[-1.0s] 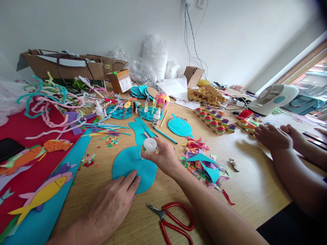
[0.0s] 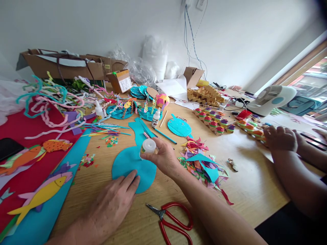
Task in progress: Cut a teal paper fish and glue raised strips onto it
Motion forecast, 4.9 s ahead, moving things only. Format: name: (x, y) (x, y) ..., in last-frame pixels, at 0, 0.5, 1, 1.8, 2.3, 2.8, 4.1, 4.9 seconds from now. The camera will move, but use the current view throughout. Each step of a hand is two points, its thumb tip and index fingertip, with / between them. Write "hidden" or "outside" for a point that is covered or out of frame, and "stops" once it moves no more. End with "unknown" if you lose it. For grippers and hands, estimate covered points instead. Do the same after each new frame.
small white glue bottle: (148, 147) (148, 146) (149, 147) (149, 146) (154, 141) (134, 146) (131, 149) (131, 147)
left hand: (127, 189)/(140, 180) (127, 189)/(139, 179) (128, 190)/(139, 179) (128, 190)/(139, 179) (123, 193)/(138, 181) (115, 193)/(129, 182) stops
right hand: (139, 154)/(144, 151) (139, 154)/(143, 151) (139, 154)/(144, 151) (140, 154)/(144, 150) (144, 147)/(149, 142) (123, 155)/(129, 149) (121, 158)/(128, 154) (122, 157)/(128, 152)

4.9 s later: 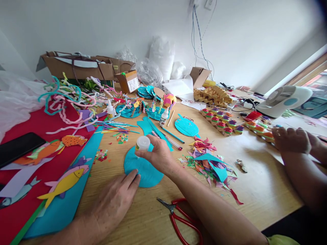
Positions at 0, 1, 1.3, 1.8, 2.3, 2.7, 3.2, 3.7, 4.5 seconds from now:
small white glue bottle: (143, 144) (144, 144) (144, 145) (150, 140) (140, 145) (122, 149) (118, 148) (118, 150) (152, 141)
right hand: (135, 153)/(140, 149) (135, 153)/(140, 147) (135, 154)/(140, 147) (142, 145)/(147, 143) (136, 148)/(142, 143) (122, 156)/(126, 148) (121, 156)/(126, 149) (120, 159)/(126, 151) (151, 136)/(152, 137)

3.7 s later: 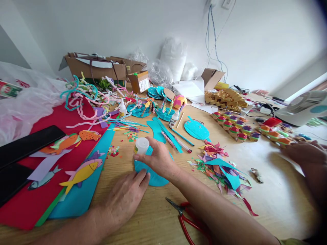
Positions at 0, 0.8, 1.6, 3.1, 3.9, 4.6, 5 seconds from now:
small white glue bottle: (142, 146) (167, 139) (184, 151) hidden (197, 127) stops
narrow teal paper strip: (170, 136) (170, 136) (170, 136) (170, 136) (170, 136) (175, 131) (153, 132)
left hand: (135, 184)/(147, 177) (136, 185)/(148, 176) (174, 148)/(171, 139) (154, 188)/(164, 192) (142, 163)/(149, 161) (151, 129)/(154, 130) (136, 139)/(147, 134)
right hand: (132, 156)/(138, 149) (164, 136)/(163, 137) (181, 147)/(173, 144) unknown

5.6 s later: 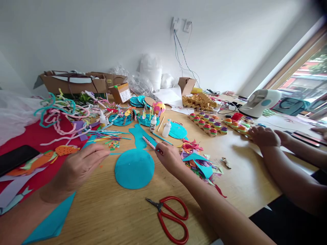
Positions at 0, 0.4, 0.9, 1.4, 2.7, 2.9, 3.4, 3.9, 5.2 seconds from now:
narrow teal paper strip: (130, 152) (130, 153) (130, 153) (130, 155) (134, 158) (133, 157) (129, 153) (129, 158) (127, 161)
left hand: (104, 154)/(109, 152) (99, 160)/(107, 158) (102, 160)/(107, 160) (103, 162)/(107, 162) (107, 157)/(111, 157) (110, 153)/(112, 153) (119, 150)/(120, 151) (114, 160)/(119, 161) (109, 165)/(118, 166)
right hand: (157, 150)/(155, 152) (154, 154)/(152, 156) (153, 155)/(151, 157) (152, 157)/(150, 159) (153, 157)/(148, 158) (153, 157)/(148, 160) (130, 161)/(129, 149) (139, 150)/(133, 153) (134, 155)/(131, 158)

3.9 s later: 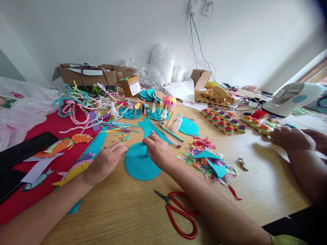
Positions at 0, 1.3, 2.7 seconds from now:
left hand: (124, 151)/(129, 152) (119, 156)/(128, 157) (121, 152)/(127, 148)
right hand: (148, 143)/(142, 145) (143, 148)/(141, 151) (149, 145)/(144, 140)

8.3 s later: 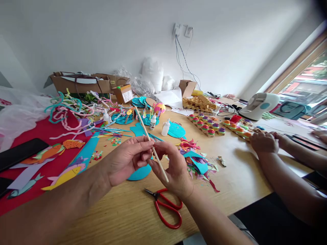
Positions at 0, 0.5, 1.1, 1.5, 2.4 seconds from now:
thin wooden stick: (152, 145) (170, 155) (171, 179) (163, 177) (174, 179)
left hand: (157, 143)/(154, 145) (139, 147)/(137, 146) (139, 155)/(142, 153) (141, 152)/(142, 152) (140, 151)/(144, 151)
right hand: (150, 162)/(152, 147) (173, 162)/(165, 156) (170, 177)/(163, 181) (163, 178)/(154, 177) (173, 180)/(164, 179)

